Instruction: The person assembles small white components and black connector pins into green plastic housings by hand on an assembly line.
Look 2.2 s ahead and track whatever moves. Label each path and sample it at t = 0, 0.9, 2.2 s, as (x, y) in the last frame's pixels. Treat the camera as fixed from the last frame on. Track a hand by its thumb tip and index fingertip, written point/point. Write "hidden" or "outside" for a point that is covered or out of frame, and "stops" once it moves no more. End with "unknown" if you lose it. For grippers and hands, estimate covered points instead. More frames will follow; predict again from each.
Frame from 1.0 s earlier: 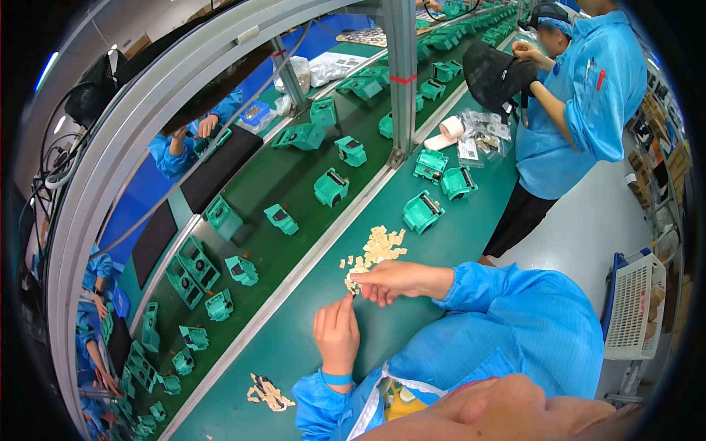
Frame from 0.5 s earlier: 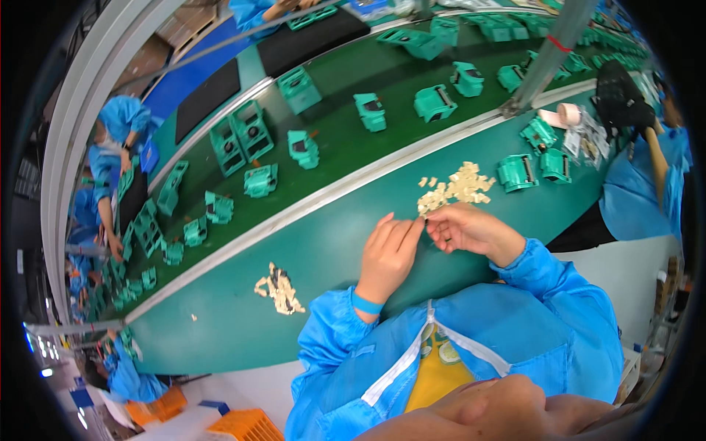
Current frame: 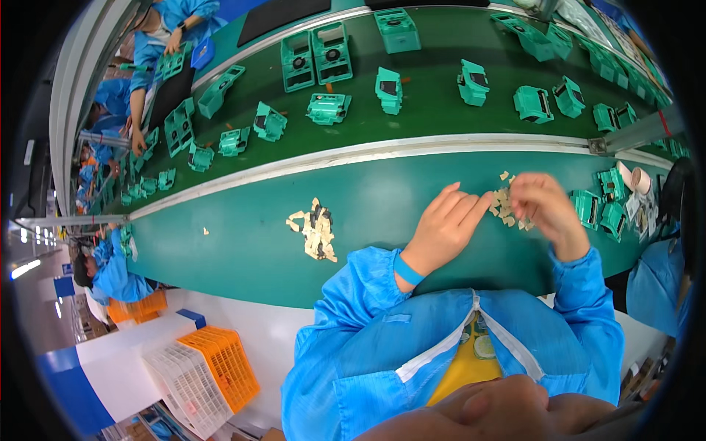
green plastic housing: (533, 105) (533, 105) (470, 241)
left hand: (475, 212)/(490, 197) (438, 232)/(441, 222) (481, 257)/(491, 221)
right hand: (516, 188)/(512, 194) (465, 248)/(449, 188) (501, 251)/(506, 252)

